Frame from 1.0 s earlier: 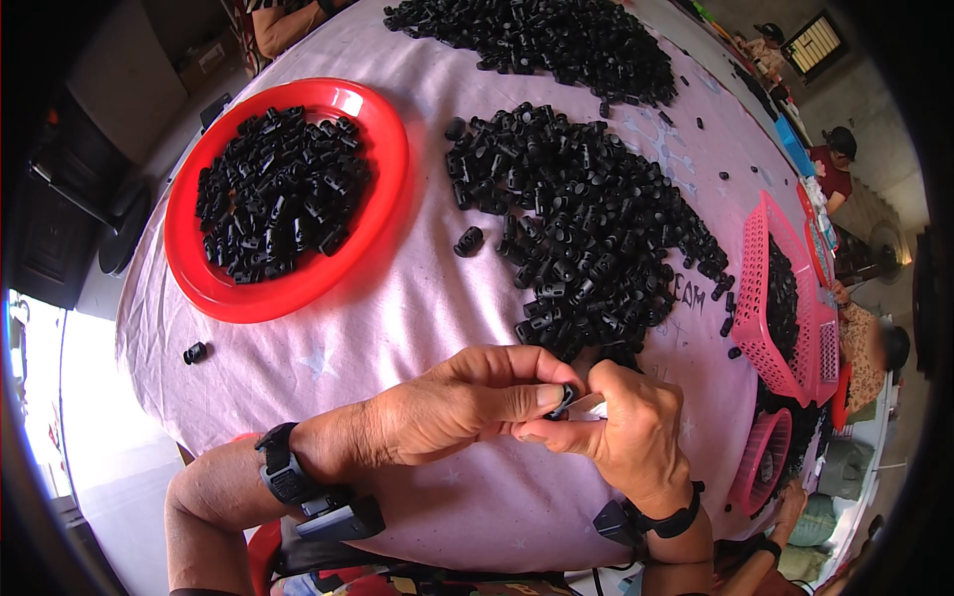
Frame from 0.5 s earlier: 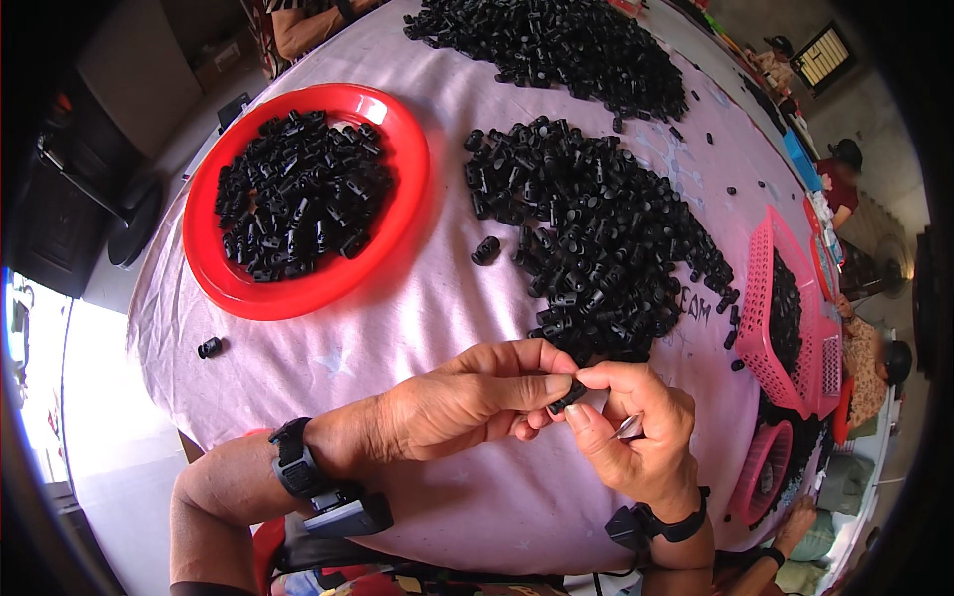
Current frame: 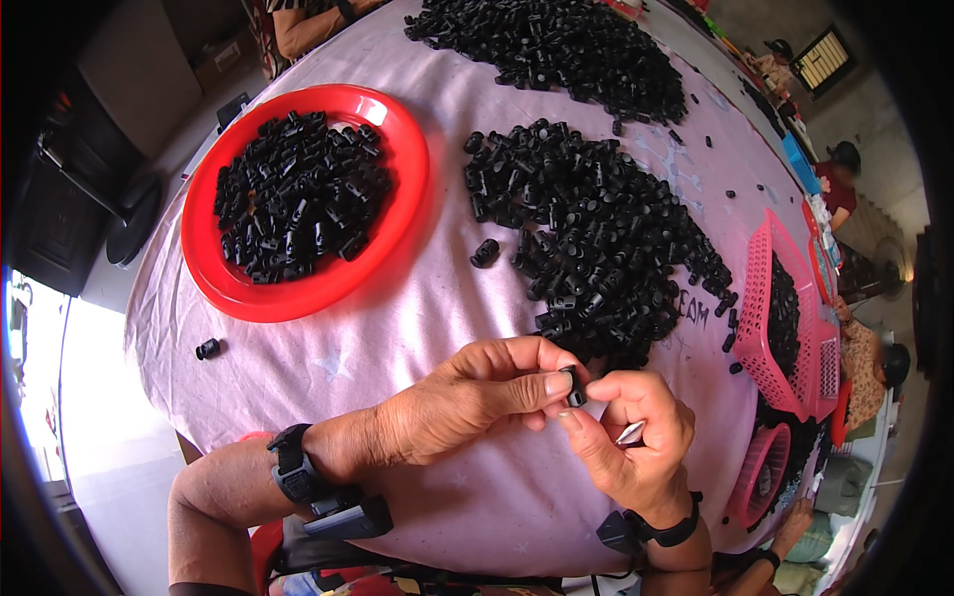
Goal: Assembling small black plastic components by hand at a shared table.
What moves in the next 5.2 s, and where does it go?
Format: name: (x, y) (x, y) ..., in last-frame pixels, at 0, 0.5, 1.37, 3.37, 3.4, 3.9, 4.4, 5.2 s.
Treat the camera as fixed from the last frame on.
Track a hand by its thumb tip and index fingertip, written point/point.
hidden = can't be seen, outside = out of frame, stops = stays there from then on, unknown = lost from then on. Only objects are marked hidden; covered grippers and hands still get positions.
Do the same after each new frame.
small black plastic cord lock piece: (574, 386) (573, 388) (573, 409) (573, 410) (573, 411) (572, 405) stops
small blade with white-wrapped handle: (628, 434) (606, 472) (610, 419) (606, 418) (605, 418) (603, 413) (602, 414) (631, 430)
left hand: (563, 380)/(583, 373) (560, 379)/(586, 377) (565, 401)/(594, 390) (563, 407)/(590, 393) (563, 407)/(590, 393) (565, 401)/(589, 390) (568, 396)/(589, 388) (563, 385)/(585, 383)
right hand: (569, 412)/(596, 391) (563, 413)/(587, 393) (536, 445)/(597, 412) (534, 440)/(605, 418) (535, 440)/(606, 417) (534, 437)/(605, 412) (531, 437)/(602, 412) (586, 405)/(588, 376)

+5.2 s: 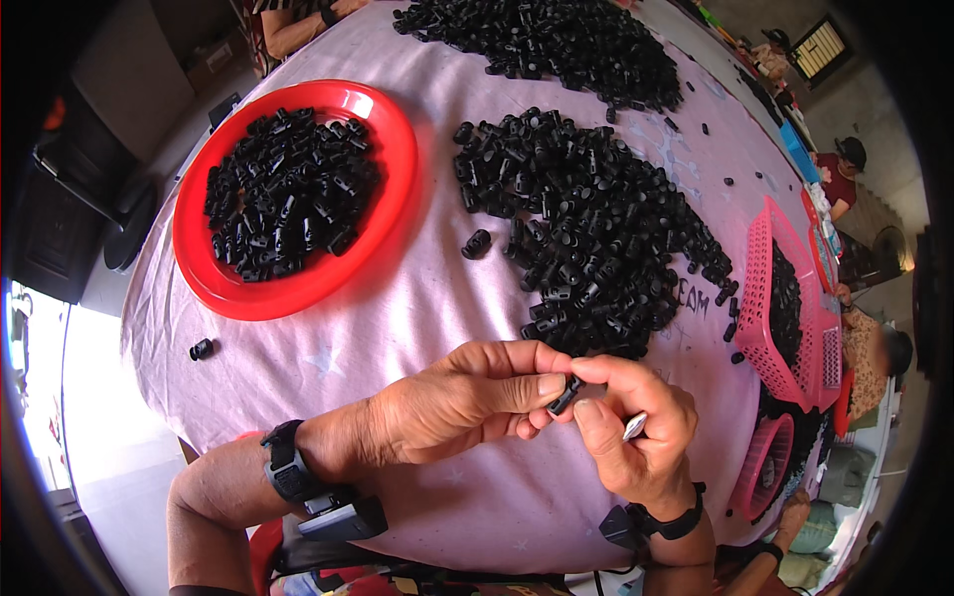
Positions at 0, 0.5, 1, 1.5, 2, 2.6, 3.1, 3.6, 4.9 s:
small blade with white-wrapped handle: (630, 425) (623, 420) (626, 415) (642, 411) (629, 420) (606, 405) (603, 404) (603, 406) (612, 414)
left hand: (559, 379)/(582, 376) (556, 389)/(579, 378) (556, 395)/(580, 375) (551, 399)/(582, 373) (550, 389)/(578, 374) (551, 397)/(577, 382) (559, 393)/(578, 381) stops
right hand: (583, 399)/(584, 369) (581, 395)/(583, 373) (582, 393)/(587, 371) (590, 390)/(592, 367) (549, 431)/(602, 396) (534, 430)/(605, 404) stops

